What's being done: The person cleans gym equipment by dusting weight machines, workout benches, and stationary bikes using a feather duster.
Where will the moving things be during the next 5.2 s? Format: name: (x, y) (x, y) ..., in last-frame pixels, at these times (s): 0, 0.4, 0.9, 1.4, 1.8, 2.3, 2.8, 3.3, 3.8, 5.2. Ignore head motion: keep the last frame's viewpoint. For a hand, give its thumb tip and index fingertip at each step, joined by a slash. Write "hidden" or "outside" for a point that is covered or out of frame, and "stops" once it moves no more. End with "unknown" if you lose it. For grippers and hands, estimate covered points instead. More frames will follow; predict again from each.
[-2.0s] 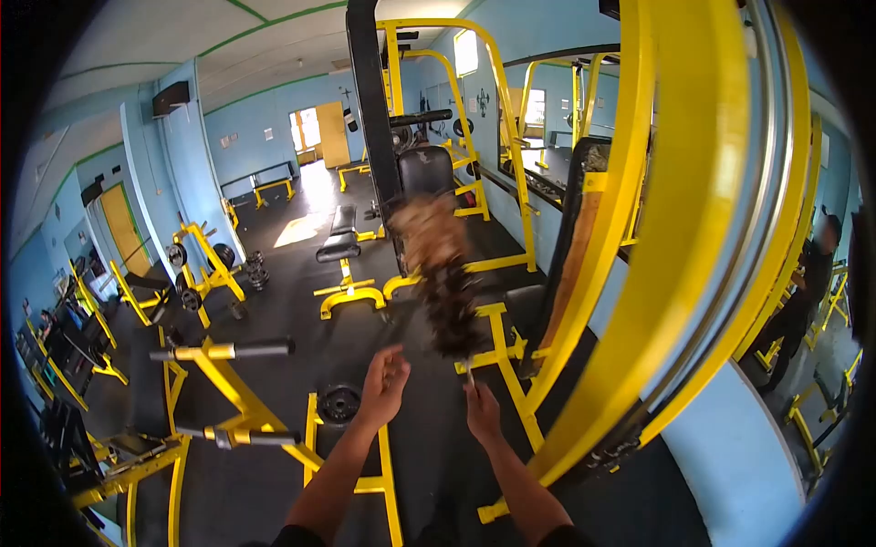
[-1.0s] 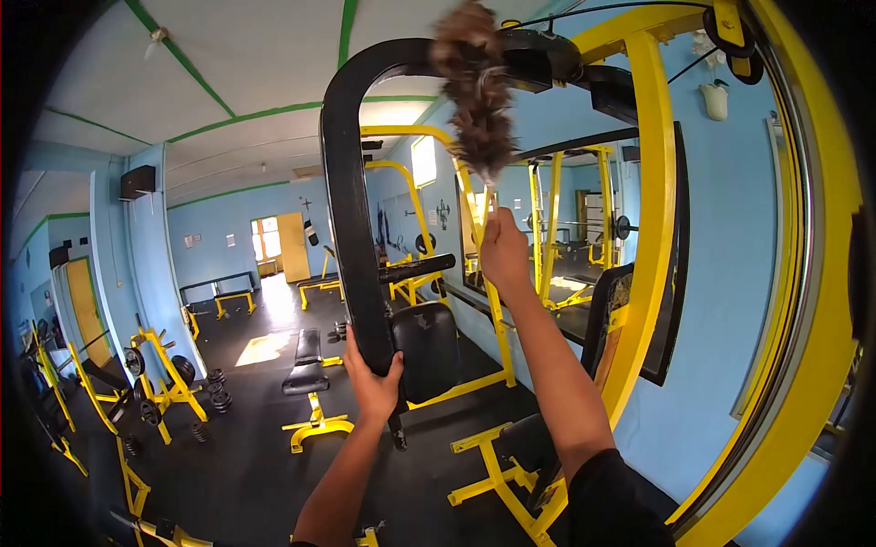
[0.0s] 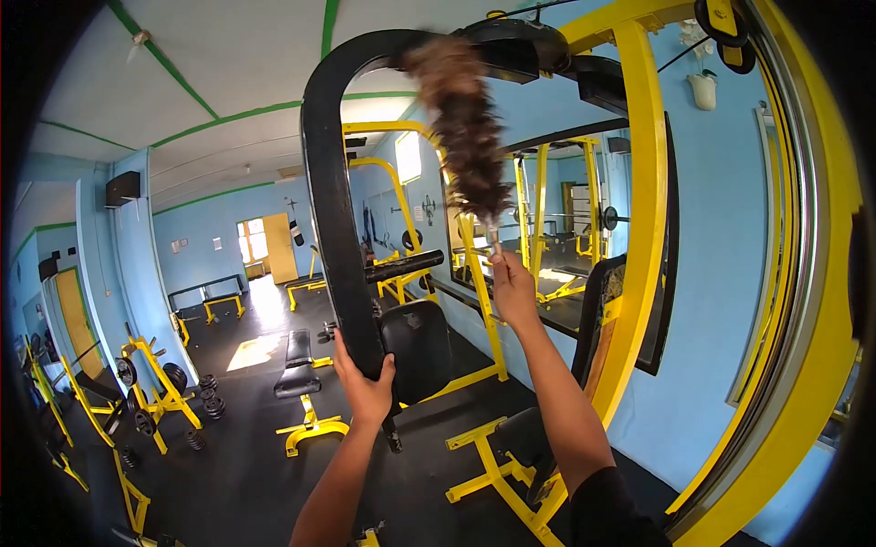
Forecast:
brown feather duster: (469, 144) (448, 299) (452, 451) (442, 526) outside hidden (741, 473) (708, 396) (643, 274) (614, 437)
left hand: (389, 361)/(336, 331) (386, 361)/(339, 336) (375, 425)/(358, 404) (403, 493)/(395, 480) outside outside (719, 516)/(712, 518) (746, 420)/(733, 422) (707, 375)/(699, 377) (724, 398)/(708, 396)
right hand: (490, 268)/(488, 266) (475, 410)/(475, 414) (470, 527)/(469, 531) outside outside unknown

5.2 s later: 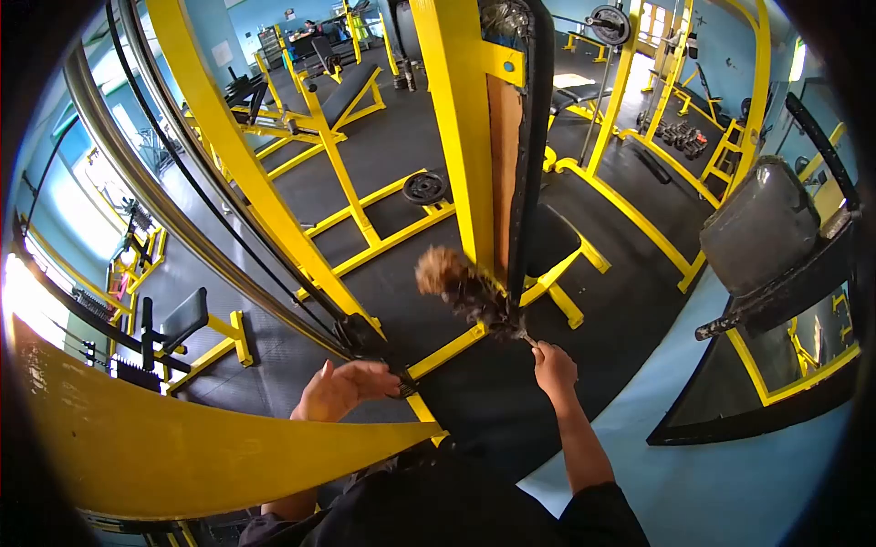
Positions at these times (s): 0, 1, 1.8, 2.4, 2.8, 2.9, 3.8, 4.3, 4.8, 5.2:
brown feather duster: (475, 297) outside (322, 356) (340, 392) (343, 375) (341, 389) (182, 364) (161, 359) (162, 328) (169, 301)
left hand: (326, 358)/(384, 368) (305, 437)/(343, 423) (259, 414)/(264, 423) (270, 417)/(274, 419) (270, 421)/(275, 424) (266, 417)/(271, 420) (175, 381)/(181, 375) (149, 362)/(155, 357) (143, 371)/(147, 369) (146, 350)/(150, 351)
right hand: (538, 349)/(542, 346) (382, 512)/(387, 503) (343, 420)/(338, 398) (347, 404)/(354, 398) (351, 415)/(352, 400) (348, 426)/(351, 410) (209, 364)/(211, 363) (186, 334)/(188, 336) (178, 316)/(180, 317) (179, 297)/(184, 295)

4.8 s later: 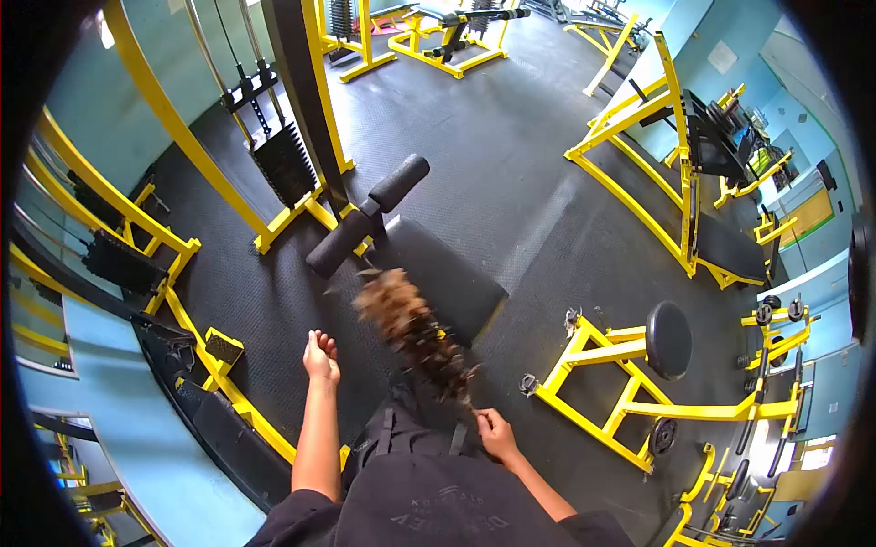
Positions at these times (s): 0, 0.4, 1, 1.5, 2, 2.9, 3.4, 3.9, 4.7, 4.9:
brown feather duster: (423, 342) (464, 264) (404, 299) (453, 327) (467, 338) (521, 275) (407, 266) (417, 182) (353, 290) (346, 281)
left hand: (308, 331)/(319, 332) (350, 298)/(354, 300) (375, 328)/(383, 338) (415, 332)/(417, 344) (417, 332)/(417, 342) (395, 298)/(396, 306) (332, 244)/(325, 234) (332, 257)/(314, 244) (319, 262)/(316, 274) (302, 260)/(306, 268)
right hand: (480, 417)/(478, 412) (495, 325)/(499, 321) (470, 311)/(465, 304) (515, 327)/(521, 327) (527, 340)/(535, 342) (502, 326)/(495, 341) (434, 316)/(439, 330) (444, 233)/(452, 247) (406, 305)/(424, 312) (414, 275)/(432, 279)

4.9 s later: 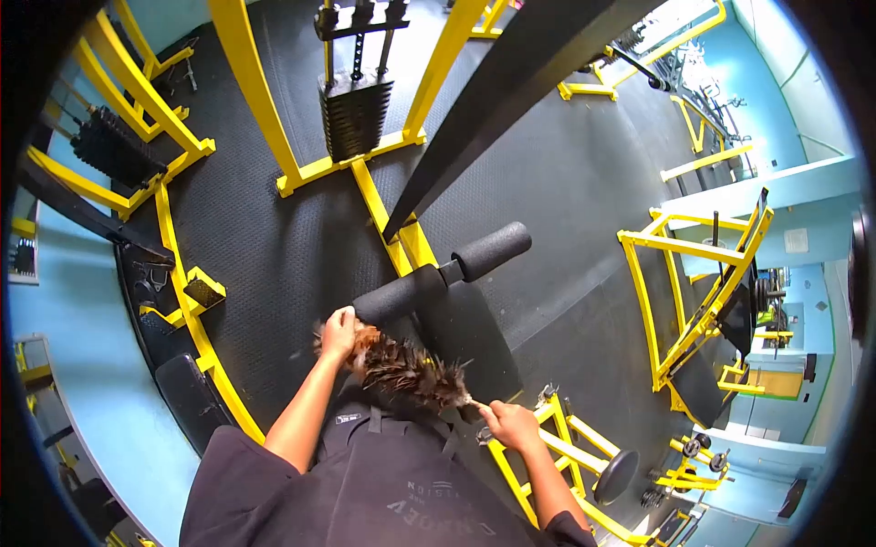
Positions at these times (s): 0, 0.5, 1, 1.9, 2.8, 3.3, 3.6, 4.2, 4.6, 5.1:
brown feather duster: (402, 369) (396, 209) (436, 216) (391, 220) (383, 184) outside hidden (383, 72) hidden hidden
left hand: (351, 308)/(349, 308) (317, 312)/(308, 303) (296, 355)/(288, 347) (296, 286)/(290, 277) (263, 206)/(267, 200) (364, 130)/(381, 122) (367, 76)/(393, 64) (317, 125)/(336, 107) (335, 106)/(354, 93) (359, 85)/(387, 70)
right hand: (484, 412)/(495, 416) (480, 253)/(465, 233) (497, 234)/(491, 227) (433, 274)/(432, 247) (382, 280)/(392, 253) (772, 300)/(815, 156) unknown

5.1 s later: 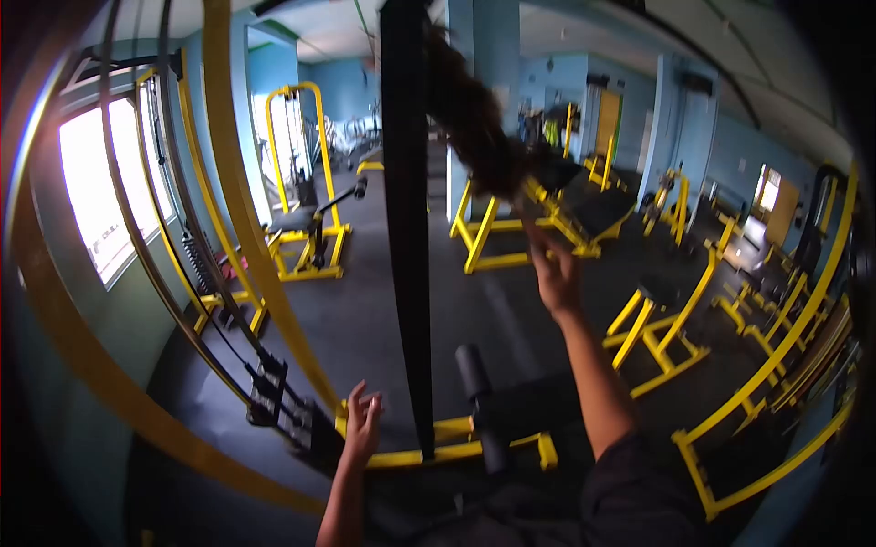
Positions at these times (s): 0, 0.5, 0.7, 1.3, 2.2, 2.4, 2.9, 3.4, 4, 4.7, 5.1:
brown feather duster: (474, 126) (444, 382) (460, 414) (443, 532) outside outside outside outside outside outside outside
left hand: (376, 402)/(365, 385) (427, 365)/(398, 348) (437, 416)/(406, 408) (488, 543)/outside outside outside outside outside (662, 542)/(649, 543) (655, 523)/(649, 523) (663, 514)/(658, 514)
right hand: (533, 245)/(530, 226) (494, 421)/(487, 417) (489, 450)/(485, 449) (500, 517)/(498, 519) outside outside outside outside outside outside (615, 536)/(608, 534)

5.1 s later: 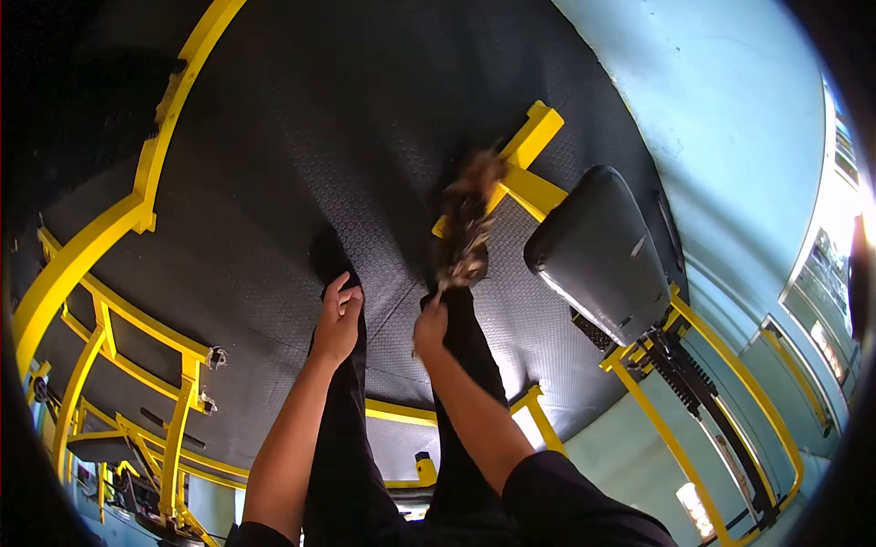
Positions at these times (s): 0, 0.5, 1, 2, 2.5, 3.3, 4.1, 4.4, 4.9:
brown feather duster: (465, 230) (469, 253) (481, 304) (568, 323) (595, 341) (593, 357) (657, 326) (661, 370) (728, 476)
left hand: (358, 295)/(348, 276) (385, 303)/(373, 280) (490, 315)/(479, 285) (592, 335)/(633, 317) (592, 342)/(631, 319) (598, 344)/(622, 312) (615, 353)/(634, 319) (635, 364)/(643, 334) (677, 394)/(690, 375)
right hand: (431, 300)/(428, 306) (453, 333)/(446, 339) (473, 361)/(464, 366) (535, 345)/(531, 339) (566, 364)/(562, 359) (582, 395)/(580, 394) (638, 365)/(635, 359) (633, 405)/(636, 398) (692, 491)/(695, 490)

